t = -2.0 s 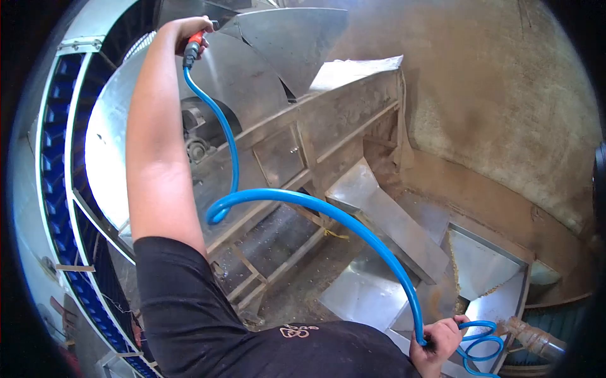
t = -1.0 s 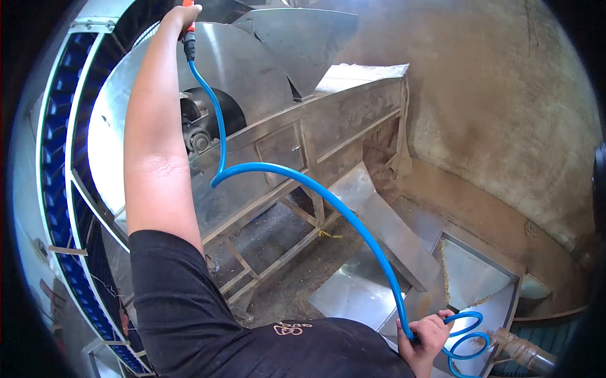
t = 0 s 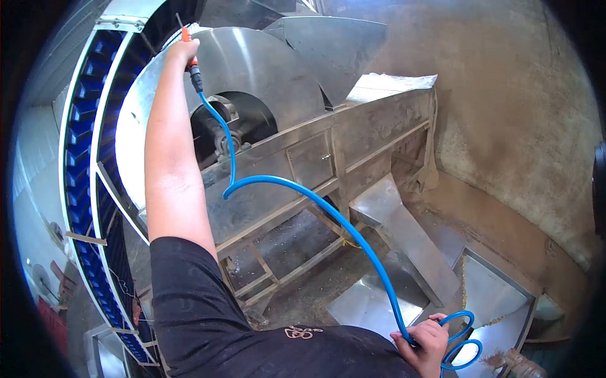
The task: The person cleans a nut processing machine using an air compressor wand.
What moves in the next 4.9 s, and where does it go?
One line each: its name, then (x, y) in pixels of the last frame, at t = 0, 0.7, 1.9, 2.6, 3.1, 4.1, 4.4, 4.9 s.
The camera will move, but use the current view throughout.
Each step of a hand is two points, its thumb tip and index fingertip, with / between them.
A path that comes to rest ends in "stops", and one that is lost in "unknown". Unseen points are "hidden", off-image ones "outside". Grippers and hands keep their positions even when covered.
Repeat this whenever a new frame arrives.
orange air blow gun with metal wand: (187, 39) (200, 34) (201, 31) (195, 36) (199, 35) (207, 32) (212, 43) (313, 237)
blue coiled air hose: (333, 213) (341, 211) (347, 210) (341, 208) (342, 208) (340, 207) (342, 215) (346, 306)
left hand: (196, 42)/(192, 54) (211, 38)/(205, 50) (213, 33)/(215, 41) (207, 39)/(208, 46) (211, 38)/(212, 45) (216, 38)/(214, 47) (222, 51)/(222, 59) (315, 249)/(306, 241)
right hand: (398, 337)/(414, 343) (402, 342)/(414, 346) (398, 341)/(411, 347) (396, 341)/(405, 341) (396, 339)/(403, 338) (396, 337)/(406, 338) (396, 337)/(403, 336) (376, 337)/(383, 339)

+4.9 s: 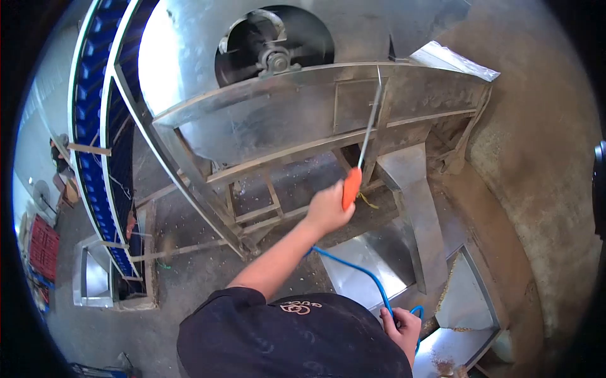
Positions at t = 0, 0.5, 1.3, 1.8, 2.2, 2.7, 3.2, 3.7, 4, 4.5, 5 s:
orange air blow gun with metal wand: (351, 186) (273, 188) (248, 174) (260, 168) (259, 159) (298, 173) (266, 213) (272, 255) (280, 268) (314, 337) (329, 309)
blue coiled air hose: (365, 270) (307, 286) (288, 284) (292, 285) (295, 283) (292, 291) (281, 310) (284, 331) (283, 337) (361, 374) (375, 369)
left hand: (350, 199)/(342, 187) (281, 200)/(274, 192) (259, 188)/(254, 186) (268, 183)/(264, 180) (268, 175)/(265, 173) (297, 193)/(292, 187) (273, 227)/(270, 229) (279, 265)/(277, 268) (281, 278)/(277, 279) (308, 345)/(301, 340) (324, 318)/(318, 315)
right hand: (385, 312)/(389, 316) (338, 318)/(344, 327) (321, 338)/(319, 347) (322, 335)/(318, 343) (323, 335)/(321, 343) (321, 336)/(320, 342) (317, 334)/(316, 343) (315, 347)/(316, 356) (325, 363)/(326, 371) outside outside

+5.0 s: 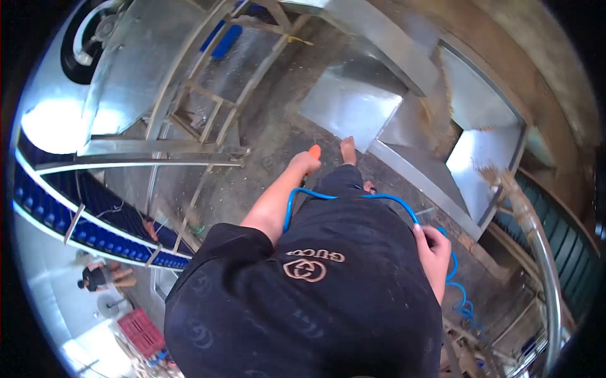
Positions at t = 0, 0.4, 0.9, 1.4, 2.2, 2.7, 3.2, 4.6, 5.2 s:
orange air blow gun with metal wand: (313, 153) (311, 110) (283, 74) (246, 79) (296, 237) (263, 278) (236, 277) (208, 275) (183, 275)
blue coiled air hose: (374, 197) (351, 135) (295, 80) (266, 90) (315, 165) (292, 219) (236, 258) (165, 243) (161, 261)
left hand: (313, 165)/(308, 166) (315, 122)/(309, 126) (284, 85)/(283, 88) (253, 83)/(253, 90) (307, 235)/(306, 240) (265, 273)/(267, 276) (237, 272)/(239, 274) (207, 271)/(209, 272) (182, 271)/(183, 273)
right hand: (417, 228)/(417, 233) (400, 149)/(405, 161) (336, 65)/(345, 79) (299, 54)/(311, 64) (358, 127)/(368, 136) (314, 175)/(329, 179) (231, 230)/(245, 229) (151, 221)/(155, 220) (146, 244)/(149, 245)

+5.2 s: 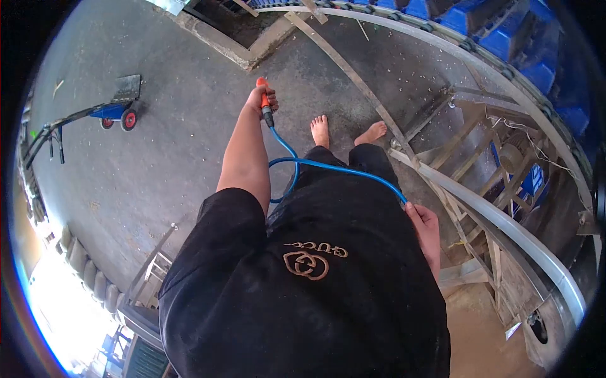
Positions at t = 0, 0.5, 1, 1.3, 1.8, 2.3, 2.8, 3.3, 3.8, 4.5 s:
orange air blow gun with metal wand: (262, 91) (273, 88) (325, 85) (354, 132) (398, 169) (401, 173) (427, 175) (377, 200) (413, 229) (438, 251)
blue coiled air hose: (346, 170) (346, 168) (361, 206) (353, 252) (349, 275) (359, 262) (391, 239) (398, 250) (393, 283) (417, 296)
left hand: (271, 90)/(268, 93) (281, 88)/(279, 91) (326, 98)/(319, 98) (350, 147)/(343, 142) (388, 179)/(382, 170) (389, 181)/(384, 173) (419, 178)/(417, 171) (374, 193)/(378, 189) (407, 229)/(406, 223) (433, 254)/(431, 248)
right hand: (410, 205)/(403, 214) (408, 205)/(401, 214) (398, 245)/(388, 251) (371, 283)/(362, 284) (356, 303)/(345, 303) (363, 293)/(351, 295) (388, 280)/(374, 283) (385, 283)/(372, 283) (374, 309)/(364, 308) (401, 319)/(394, 320)

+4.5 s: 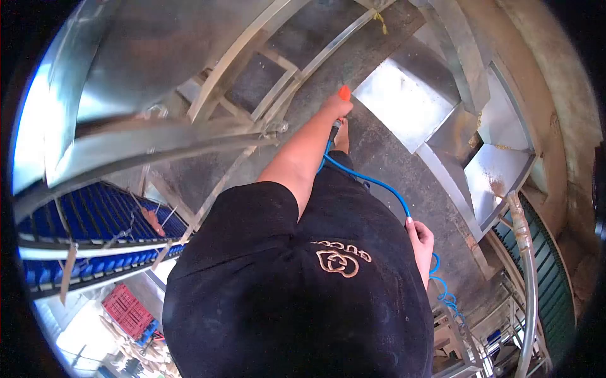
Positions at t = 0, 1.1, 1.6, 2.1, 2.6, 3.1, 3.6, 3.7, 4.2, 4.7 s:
orange air blow gun with metal wand: (344, 94) (439, 134) (462, 116) (448, 54) (400, 29) (463, 44) (496, 62) (489, 59) (485, 54) (486, 53)
blue coiled air hose: (369, 179) (475, 150) (485, 160) (504, 107) (506, 73) (524, 78) (511, 92) stops
left hand: (348, 106)/(340, 109) (432, 141)/(423, 136) (456, 122)/(450, 118) (450, 63)/(443, 63) (404, 38)/(401, 38) (465, 50)/(459, 49) (500, 71)/(490, 65) (495, 69)/(484, 63) (491, 65)/(479, 57) (491, 63)/(480, 55)
right hand: (408, 220)/(404, 233) (488, 171)/(483, 184) (499, 192)/(494, 203) (524, 142)/(522, 153) (529, 103)/(529, 115) (535, 92)/(533, 102) (528, 115)/(527, 122) stops

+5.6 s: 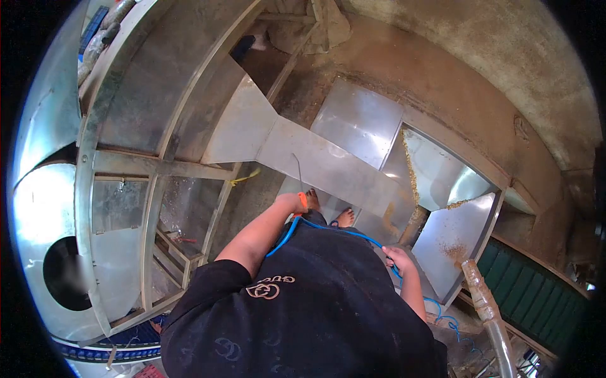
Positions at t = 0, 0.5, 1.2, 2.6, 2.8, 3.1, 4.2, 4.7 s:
orange air blow gun with metal wand: (302, 200) (300, 199) (302, 196) (357, 116) (379, 93) (421, 131) (388, 148) (398, 152)
blue coiled air hose: (350, 232) (349, 232) (350, 228) (334, 244) (357, 240) (355, 277) (380, 261) (389, 251)
left hand: (305, 212)/(295, 207) (304, 212)/(294, 207) (305, 209)/(295, 204) (357, 128)/(355, 123) (383, 110)/(382, 108) (428, 142)/(427, 143) (390, 155)/(386, 156) (397, 159)/(393, 159)
right hand: (384, 248)/(386, 254) (382, 247)/(385, 253) (381, 245)/(382, 251) (325, 266)/(318, 278) (329, 266)/(320, 274) (317, 301)/(319, 309) (363, 315)/(346, 321) (374, 307)/(358, 313)

